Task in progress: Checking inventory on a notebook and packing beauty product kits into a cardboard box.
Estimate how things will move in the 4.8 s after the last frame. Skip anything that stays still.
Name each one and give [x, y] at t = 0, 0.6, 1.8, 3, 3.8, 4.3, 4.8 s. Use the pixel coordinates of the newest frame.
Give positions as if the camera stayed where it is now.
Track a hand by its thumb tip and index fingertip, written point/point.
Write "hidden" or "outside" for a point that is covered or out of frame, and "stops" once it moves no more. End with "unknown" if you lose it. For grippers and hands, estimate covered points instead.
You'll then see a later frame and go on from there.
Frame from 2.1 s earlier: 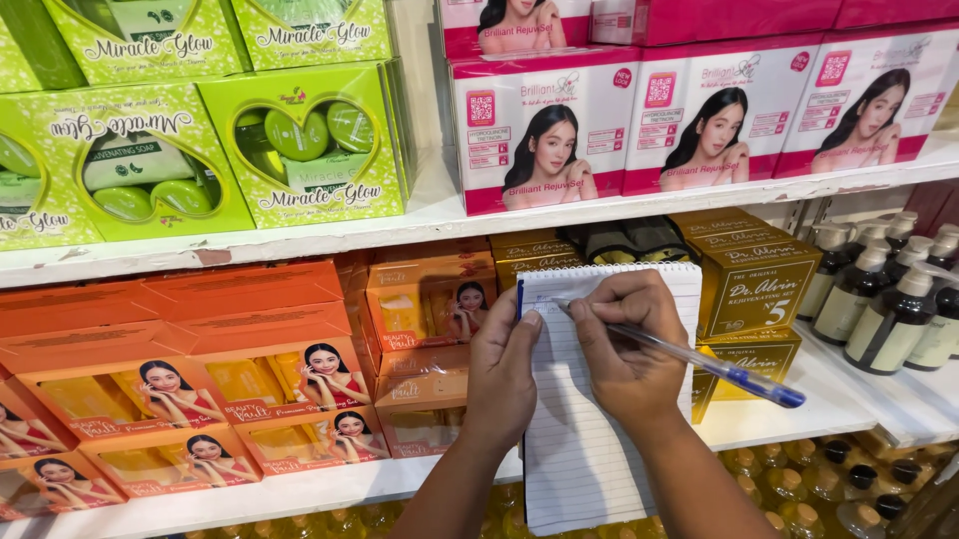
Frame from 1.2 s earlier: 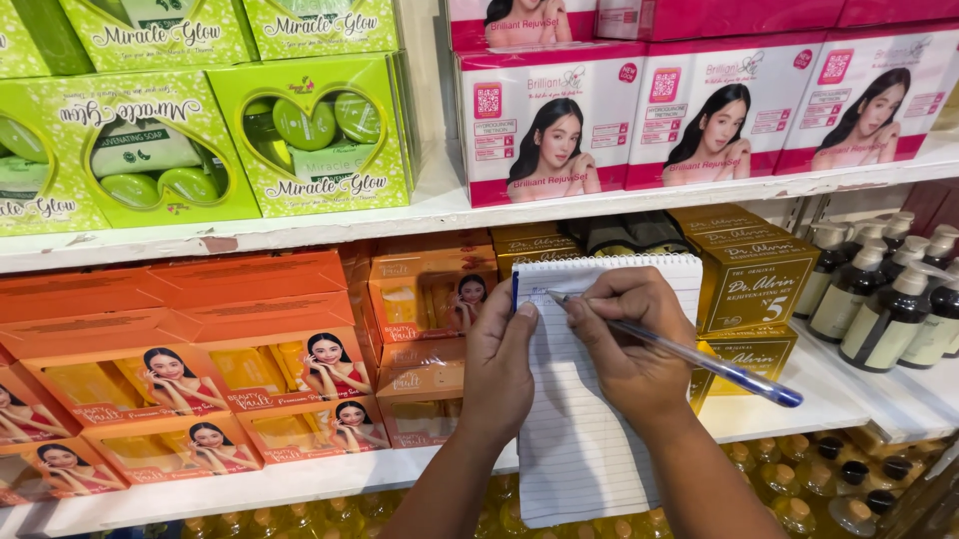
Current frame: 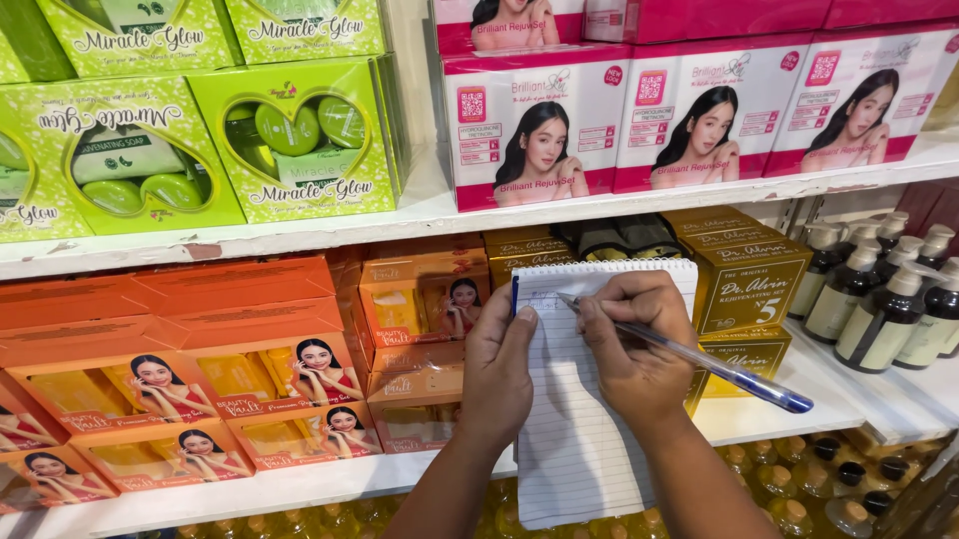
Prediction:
white spiral notebook: [581, 401] [582, 405] [586, 397] [592, 394] [580, 399] [581, 412] [557, 383]
blue ballpoint pen: [689, 355] [695, 358] [714, 335] [716, 336] [751, 330] [731, 342] [616, 265]
left hand: [530, 313]/[542, 280] [530, 311]/[543, 280] [527, 305]/[538, 274] [525, 307]/[534, 276] [509, 319]/[519, 287] [505, 334]/[515, 299] [463, 315]/[475, 293]
right hand: [587, 308]/[615, 319] [589, 304]/[615, 316] [605, 294]/[636, 305] [610, 298]/[639, 310] [629, 297]/[646, 294] [609, 317]/[641, 323] [615, 299]/[612, 268]

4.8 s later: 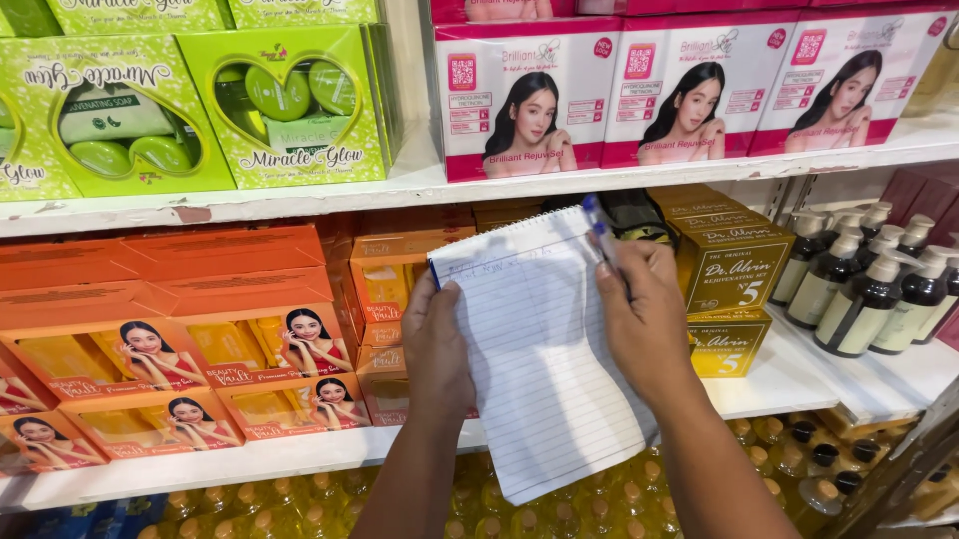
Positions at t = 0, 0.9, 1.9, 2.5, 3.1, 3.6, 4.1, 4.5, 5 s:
white spiral notebook: [542, 353] [506, 306] [526, 279] [525, 256] [524, 242] [553, 237] stops
blue ballpoint pen: [602, 237] [586, 279] [589, 251] [570, 251] [533, 241] [560, 244] stops
left hand: [452, 286]/[463, 266] [461, 299]/[453, 277] [495, 297]/[482, 265] [495, 275]/[488, 253] [548, 300]/[520, 243] [547, 280]/[529, 238] [561, 280]/[533, 229] [576, 285]/[551, 237] [620, 304]/[598, 256]
right hand: [601, 271]/[598, 241] [577, 321]/[559, 290] [594, 279]/[576, 251] [598, 278]/[593, 248] [570, 269]/[556, 253] [556, 279]/[562, 241] [565, 313]/[568, 253] [578, 321]/[588, 253] [619, 323]/[629, 260]

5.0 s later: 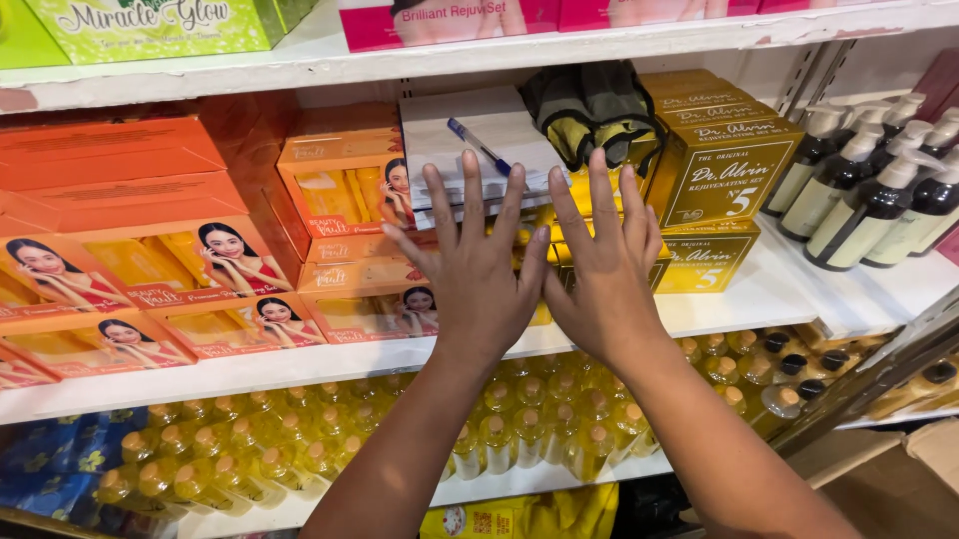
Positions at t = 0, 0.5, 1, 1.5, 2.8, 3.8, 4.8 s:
stack of three green Miracle Glow boxes: [157, 25] [157, 25] [157, 25] [157, 25] [157, 25] outside outside
left hand: [543, 234]/[519, 172] [546, 248]/[520, 184] [509, 278]/[464, 201] [353, 251]/[250, 150] outside outside outside
right hand: [542, 258]/[552, 179] [553, 264]/[573, 183] [507, 284]/[524, 201] [368, 251]/[380, 150] outside outside outside

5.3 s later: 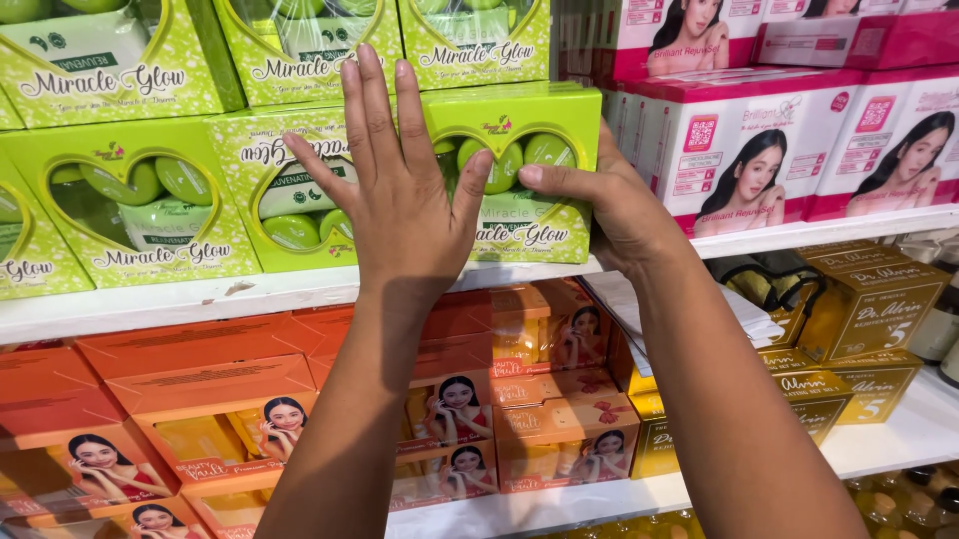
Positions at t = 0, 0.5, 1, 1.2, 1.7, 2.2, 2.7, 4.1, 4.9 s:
single green Miracle Glow box: [475, 33] [475, 33] [475, 33] [475, 33] [475, 33] [475, 33] outside outside outside
left hand: [487, 148]/[399, 65] [485, 148]/[403, 62] [479, 143]/[394, 51] [471, 116]/[416, 63] [481, 90]/[445, 69] [488, 28]/[448, 75] [490, 17]/[455, 66] outside outside
right hand: [528, 177]/[544, 106] [536, 174]/[564, 89] [557, 171]/[571, 88] [554, 163]/[568, 92] [539, 162]/[566, 82] [550, 165]/[563, 89] [550, 167]/[571, 80] [526, 171]/[595, 66] [509, 182]/[628, 66]

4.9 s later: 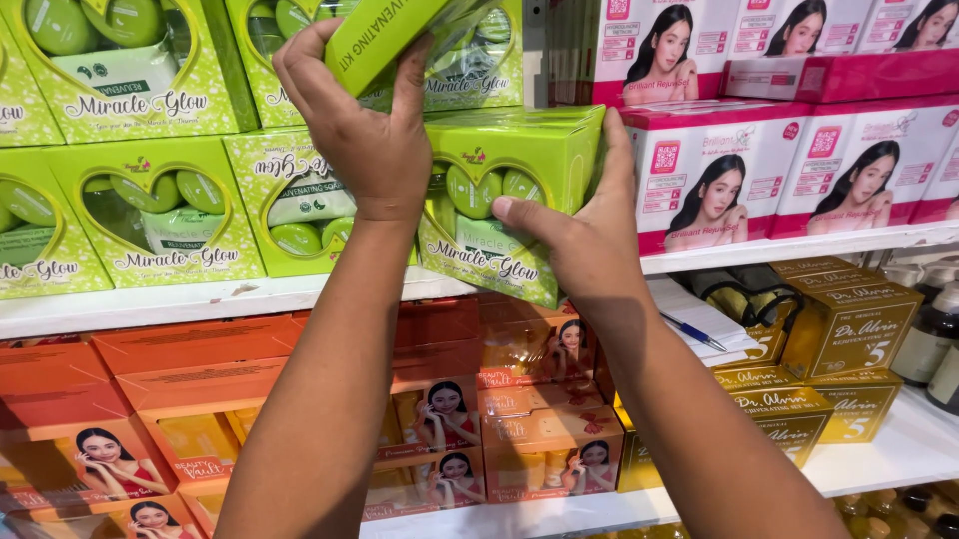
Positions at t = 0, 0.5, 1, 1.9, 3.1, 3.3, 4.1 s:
stack of three green Miracle Glow boxes: [509, 202] [544, 210] [591, 228] [685, 275] outside outside outside
single green Miracle Glow box: [412, 33] [411, 35] [475, 40] [581, 97] outside outside outside
left hand: [424, 40]/[340, 28] [428, 43]/[340, 21] [429, 51]/[355, 17] [571, 83]/[470, 42] outside outside outside
right hand: [503, 207]/[609, 109] [540, 233]/[669, 118] [605, 267]/[717, 129] [708, 317]/[797, 161] outside outside outside

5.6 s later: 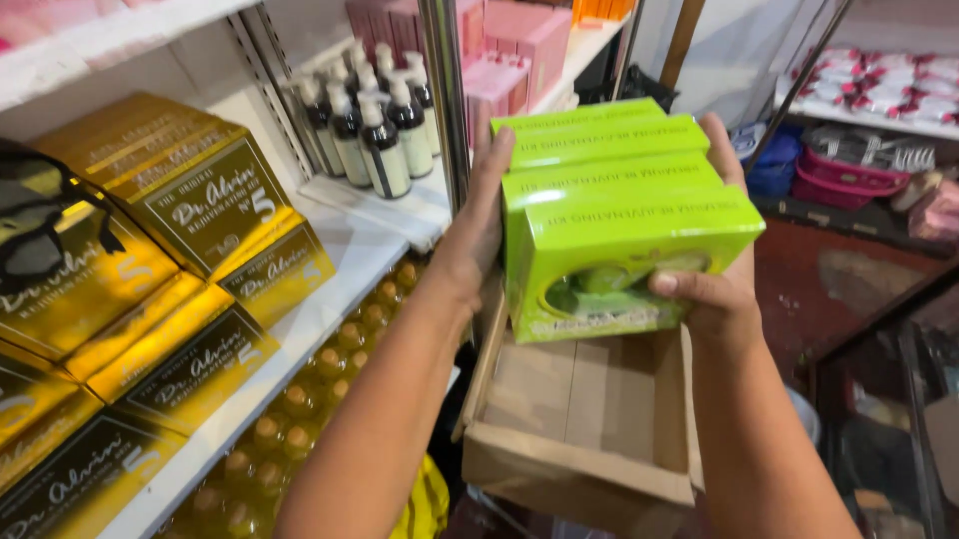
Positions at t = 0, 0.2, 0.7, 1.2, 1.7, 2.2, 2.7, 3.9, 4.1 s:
stack of three green Miracle Glow boxes: [622, 237] [611, 238] [588, 294] [596, 354] [589, 371] [591, 377] [581, 362] [542, 350] [538, 344]
single green Miracle Glow box: [580, 124] [576, 129] [583, 215] [607, 295] [598, 318] [584, 324] [576, 319] [539, 312] [538, 310]
left hand: [501, 132]/[493, 109] [501, 144]/[519, 119] [520, 218]/[549, 216] [566, 300]/[575, 287] [562, 324]/[566, 313] [555, 336]/[552, 317] [567, 356]/[546, 328] [543, 379]/[539, 315] [543, 379]/[535, 315]
right hand: [653, 278]/[702, 129] [644, 281]/[696, 134] [598, 344]/[657, 233] [607, 392]/[654, 297] [599, 411]/[640, 318] [608, 419]/[631, 337] [595, 400]/[635, 335] [554, 394]/[578, 323] [559, 378]/[576, 314]

